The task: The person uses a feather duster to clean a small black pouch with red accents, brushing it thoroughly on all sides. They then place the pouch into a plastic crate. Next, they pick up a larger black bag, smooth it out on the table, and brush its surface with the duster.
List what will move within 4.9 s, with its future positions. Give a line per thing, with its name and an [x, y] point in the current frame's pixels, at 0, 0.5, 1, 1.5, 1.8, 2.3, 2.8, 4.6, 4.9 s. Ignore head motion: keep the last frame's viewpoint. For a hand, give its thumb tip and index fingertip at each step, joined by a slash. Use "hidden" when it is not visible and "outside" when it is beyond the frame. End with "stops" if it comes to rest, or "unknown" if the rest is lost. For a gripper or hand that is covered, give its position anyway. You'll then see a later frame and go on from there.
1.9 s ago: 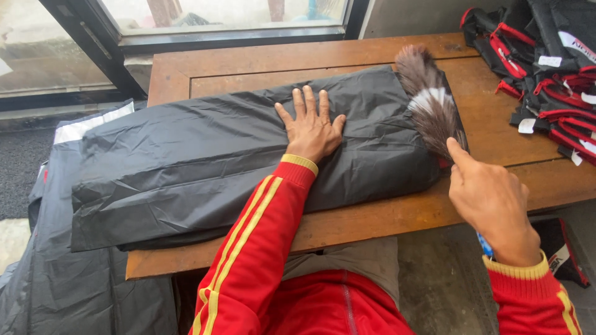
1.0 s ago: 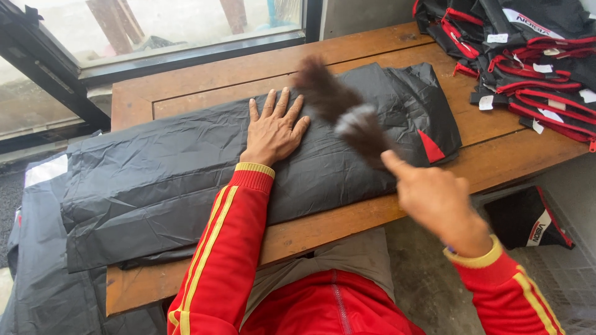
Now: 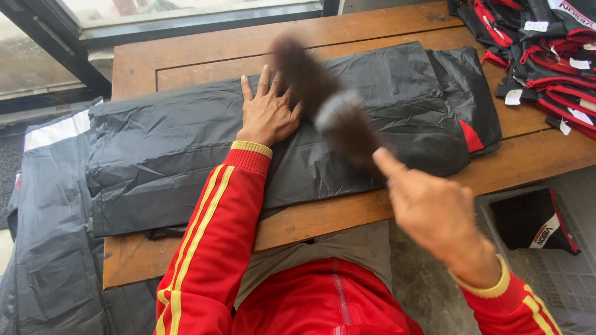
brown and white feather duster: [343, 118] [429, 86] [462, 94] [382, 117] [433, 88] [473, 82] [295, 143] [143, 255] [229, 97]
large folded black bag: [291, 141] [286, 141] [289, 137] [294, 140] [296, 136] [331, 119] [330, 124] [333, 119] [328, 117]
left hand: [308, 100]/[303, 70] [309, 98]/[302, 71] [309, 98]/[302, 71] [302, 96]/[302, 75] [305, 93]/[304, 69] [304, 87]/[301, 66] [271, 92]/[268, 69] [368, 160]/[356, 108] [357, 140]/[352, 107]
right hand: [399, 181]/[383, 148] [449, 150]/[442, 121] [481, 156]/[473, 130] [428, 180]/[413, 148] [448, 163]/[445, 131] [488, 150]/[480, 131] [343, 203]/[327, 168] [237, 224]/[207, 223] [284, 160]/[268, 135]

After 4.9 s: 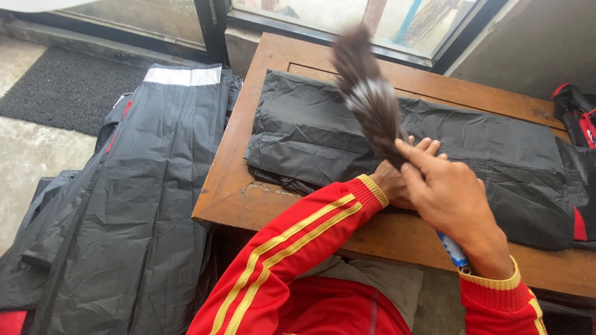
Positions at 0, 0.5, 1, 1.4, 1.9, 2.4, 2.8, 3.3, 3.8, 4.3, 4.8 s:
brown and white feather duster: [374, 106] [428, 112] [434, 164] [291, 185] [285, 181] [392, 142] [452, 164] [441, 141] [494, 149] [543, 162] [541, 159]
large folded black bag: [417, 157] [419, 161] [422, 161] [420, 160] [424, 161] [446, 161] [420, 159] [405, 155] [402, 152] [395, 152] [389, 149]
left hand: [435, 188]/[445, 157] [441, 224]/[453, 170] [465, 163]/[467, 131] [434, 210]/[452, 168] [436, 209]/[455, 165] [376, 78]/[373, 60] [367, 103]/[358, 79] [348, 106]/[345, 81] [388, 120]/[384, 91] [384, 121]/[381, 96] [382, 122]/[381, 99]
right hand: [400, 175]/[387, 149] [455, 186]/[447, 153] [425, 215]/[427, 191] [356, 257]/[365, 257] [347, 254]/[352, 253] [394, 215]/[392, 182] [466, 227]/[456, 205] [452, 214]/[450, 181] [502, 211]/[492, 189] [545, 216]/[532, 198] [536, 214]/[532, 195]

